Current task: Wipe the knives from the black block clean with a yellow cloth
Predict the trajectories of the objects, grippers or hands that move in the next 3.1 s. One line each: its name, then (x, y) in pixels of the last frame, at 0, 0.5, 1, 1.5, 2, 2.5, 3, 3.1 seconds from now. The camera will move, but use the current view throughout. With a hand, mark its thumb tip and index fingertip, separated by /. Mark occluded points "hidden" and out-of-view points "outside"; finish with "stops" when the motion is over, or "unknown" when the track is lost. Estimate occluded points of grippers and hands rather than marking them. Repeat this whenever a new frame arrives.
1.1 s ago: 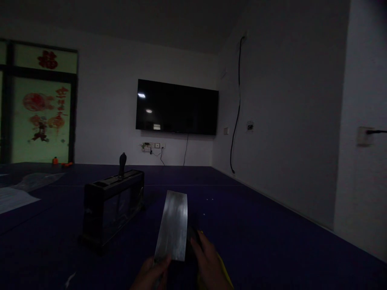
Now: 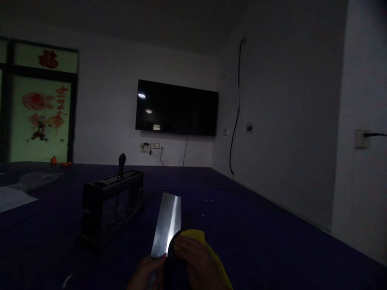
steel cleaver: (166, 230) (166, 230) (170, 231) (171, 232) (170, 232) (176, 235) stops
yellow and grey cloth: (193, 246) (192, 246) (193, 241) (194, 237) (194, 239) (198, 233) (195, 236) (195, 237)
left hand: (163, 252)/(157, 285) (165, 253)/(158, 286) (167, 256)/(160, 284) (168, 259)/(162, 286) (165, 255)/(160, 280) (172, 263)/(166, 275) (171, 260)/(161, 284) (170, 259)/(161, 284)
right hand: (186, 258)/(173, 252) (186, 266)/(174, 269) (192, 257)/(177, 241) (195, 253)/(180, 233) (193, 256)/(178, 236) (199, 250)/(189, 223) (197, 251)/(184, 231) (197, 251)/(183, 232)

